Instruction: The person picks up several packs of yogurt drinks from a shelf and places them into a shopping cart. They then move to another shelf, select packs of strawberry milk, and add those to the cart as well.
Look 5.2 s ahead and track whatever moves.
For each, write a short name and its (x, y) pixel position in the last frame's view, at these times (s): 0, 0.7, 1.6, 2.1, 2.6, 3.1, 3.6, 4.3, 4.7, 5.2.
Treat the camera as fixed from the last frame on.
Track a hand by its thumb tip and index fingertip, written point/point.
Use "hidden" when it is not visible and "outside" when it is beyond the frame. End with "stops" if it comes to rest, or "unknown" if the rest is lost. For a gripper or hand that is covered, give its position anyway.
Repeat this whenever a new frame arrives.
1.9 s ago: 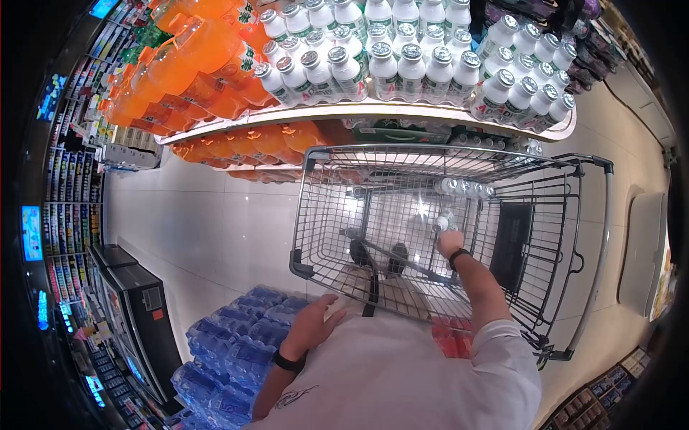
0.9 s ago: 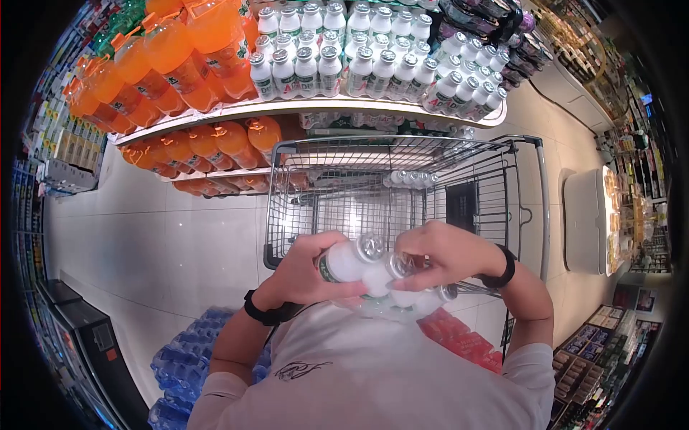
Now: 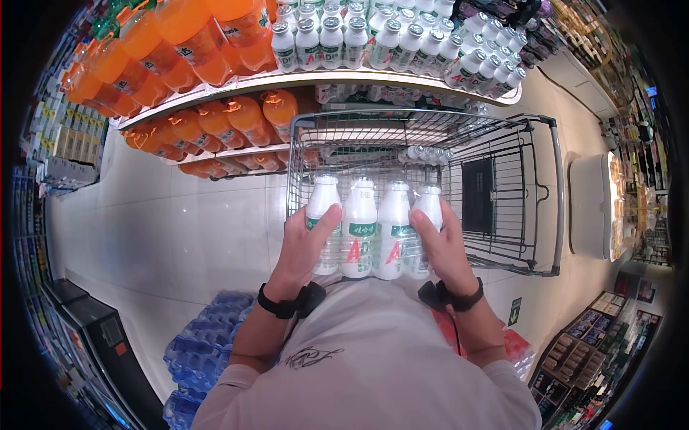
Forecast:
four-pack of white AD yogurt drinks: (375, 231) (449, 253) (395, 236) (401, 229) (436, 207) (412, 104) (346, 87) (330, 131) (331, 121) (336, 118)
left hand: (336, 209)/(342, 206) (398, 221)/(401, 194) (382, 230)/(371, 215) (345, 197)/(335, 182) (299, 173)/(290, 168) (292, 193)/(288, 192) (293, 202)/(285, 202) (299, 196)/(291, 196) (296, 196)/(289, 195) (292, 196)/(286, 196)
right hand: (414, 214)/(412, 203) (449, 193)/(398, 183) (419, 247)/(428, 224) (400, 224)/(431, 220) (438, 210)/(469, 205) (438, 102)/(449, 94) (348, 87)/(365, 76) (330, 131)/(337, 120) (335, 111)/(336, 112) (365, 144)/(378, 143)

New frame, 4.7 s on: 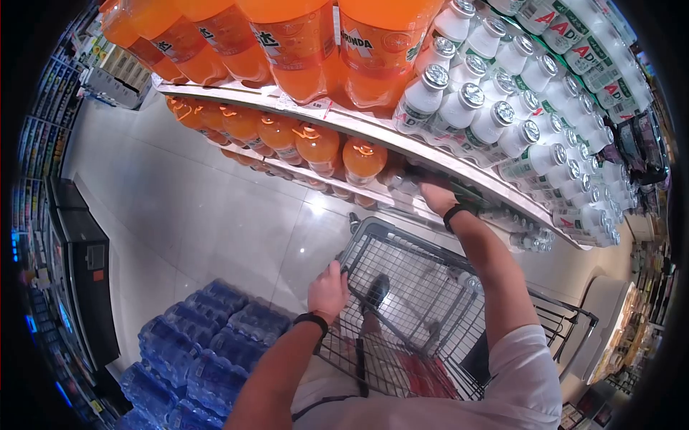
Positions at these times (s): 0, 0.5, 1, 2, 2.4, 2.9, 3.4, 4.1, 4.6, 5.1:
four-pack of white AD yogurt drinks: (469, 283) (473, 281) (475, 279) (453, 305) (447, 325) outside (406, 374) (422, 409) (401, 405) (374, 397)
left hand: (345, 274)/(337, 271) (339, 270)/(333, 268) (334, 270)/(326, 267) (311, 278)/(302, 276) (329, 283)/(313, 269) (417, 375)/(440, 392) (368, 355)/(397, 334) (343, 392)/(391, 364) (353, 370)/(385, 364) (340, 398)/(349, 365)
right hand: (422, 183)/(422, 181) (455, 277)/(467, 278) (477, 289)/(483, 281) (448, 304)/(451, 307) (448, 328)/(452, 325) outside (453, 416)/(454, 394) (488, 415)/(483, 405) (471, 402)/(460, 396) outside

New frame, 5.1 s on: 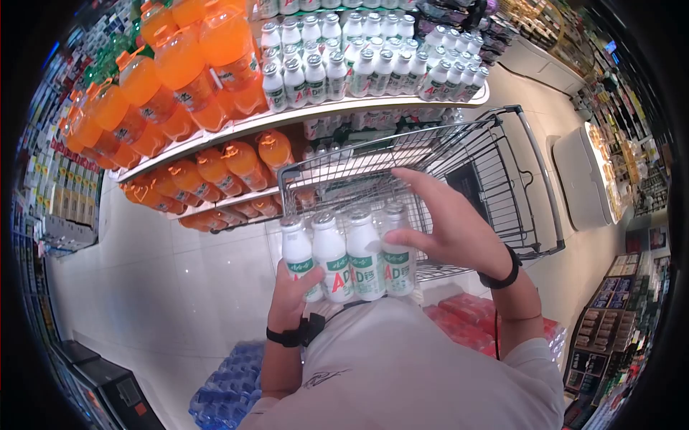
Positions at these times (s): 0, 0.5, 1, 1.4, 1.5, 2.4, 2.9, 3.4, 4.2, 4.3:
four-pack of white AD yogurt drinks: (349, 258) (317, 231) (280, 248) (343, 256) (347, 257) (392, 256) (392, 237) (374, 145) (413, 206) (420, 208)
left hand: (321, 269)/(315, 245) (277, 258)/(288, 240) (302, 273)/(290, 252) (344, 280)/(318, 254) (346, 280)/(321, 257) (351, 290)/(355, 300) (329, 232)/(297, 202) (300, 233)/(293, 230) (302, 240)/(298, 239) (303, 239)/(295, 233)
right hand: (395, 221)/(402, 182) outside/(361, 395) (331, 300)/(332, 221) (358, 278)/(375, 223) (366, 280)/(379, 224) (452, 271)/(463, 280) (445, 246)/(450, 232) (399, 157)/(407, 135) (419, 215)/(427, 202) (424, 215)/(431, 203)

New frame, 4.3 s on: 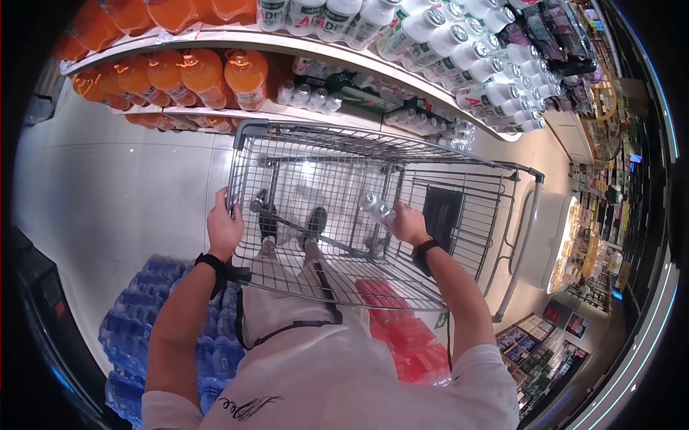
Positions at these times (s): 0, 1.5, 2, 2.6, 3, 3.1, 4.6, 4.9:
four-pack of white AD yogurt drinks: (309, 98) (309, 98) (309, 98) (307, 96) (307, 99) (307, 98) (389, 184) (388, 186)
four-pack of white AD yogurt drinks: (384, 213) (389, 168) (395, 165) stops
right hand: (384, 221)/(398, 212) (394, 174)/(403, 167) (334, 110)/(341, 103) (321, 99)/(323, 88) (312, 104)/(321, 91) (315, 104)/(325, 91) (388, 194)/(389, 205) (397, 180)/(386, 179)

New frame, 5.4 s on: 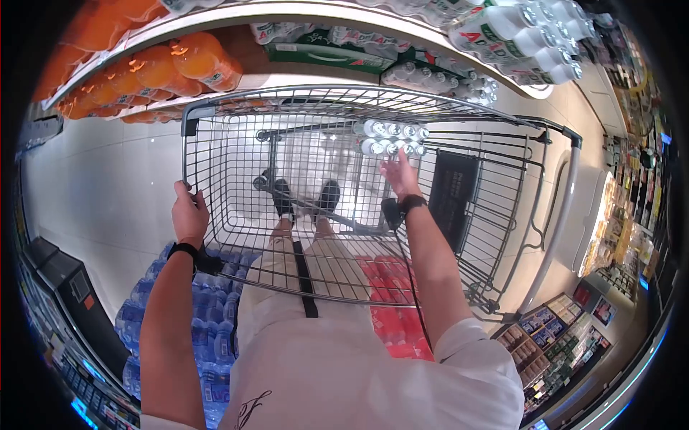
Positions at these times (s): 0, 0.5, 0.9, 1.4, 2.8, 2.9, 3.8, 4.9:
four-pack of white AD yogurt drinks: (538, 64) (538, 64) (538, 64) (538, 64) (550, 101) (555, 149) (395, 160) (397, 161)
left hand: (198, 193)/(188, 188) (197, 182)/(186, 175) (199, 175)/(188, 168) (199, 171)/(189, 164) stops
right hand: (401, 149)/(393, 156) (417, 193)/(400, 194) (400, 164)/(386, 164) (407, 142)/(402, 138) (578, 139)/(593, 130) (584, 179)/(600, 168) (405, 179)/(424, 177) (390, 149)/(382, 158)

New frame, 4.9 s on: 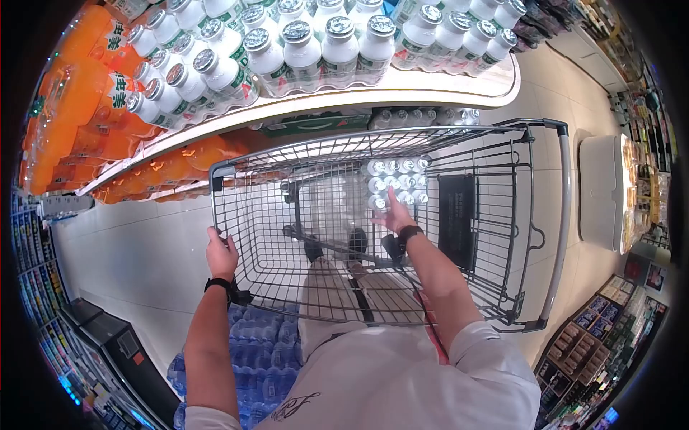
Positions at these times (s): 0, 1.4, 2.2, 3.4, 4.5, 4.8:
four-pack of white AD yogurt drinks: (454, 43) (495, 129) (395, 251) (402, 215) (404, 224) (404, 224)
four-pack of white AD yogurt drinks: (472, 8) (472, 8) (472, 8) (472, 8) (500, 157) (424, 260)
left hand: (228, 238)/(219, 233) (377, 285)/(361, 261) (375, 256)/(377, 249) (372, 204)/(388, 206) (249, 248)/(240, 240) (229, 252)/(207, 246)
right hand: (387, 191)/(384, 199) (544, 147)/(549, 130) (413, 255)/(414, 244) (477, 176)/(479, 170) (523, 174)/(538, 155) (448, 271)/(457, 251)

